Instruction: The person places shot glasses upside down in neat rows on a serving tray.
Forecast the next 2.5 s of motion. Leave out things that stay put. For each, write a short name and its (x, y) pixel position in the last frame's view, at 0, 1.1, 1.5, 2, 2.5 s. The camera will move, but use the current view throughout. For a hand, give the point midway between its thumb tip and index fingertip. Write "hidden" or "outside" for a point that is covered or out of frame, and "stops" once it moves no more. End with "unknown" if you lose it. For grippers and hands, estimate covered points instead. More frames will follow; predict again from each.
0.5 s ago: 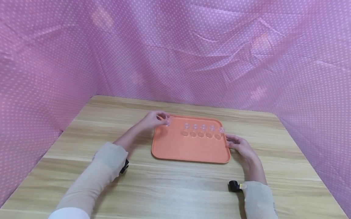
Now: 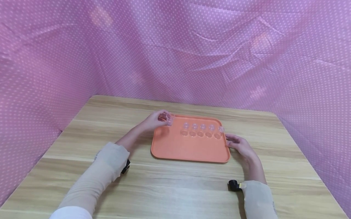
clear shot glass: (169, 120) (172, 122) (173, 125) (175, 128) hidden
left hand: (168, 120) (168, 121) (170, 124) (172, 128) unknown

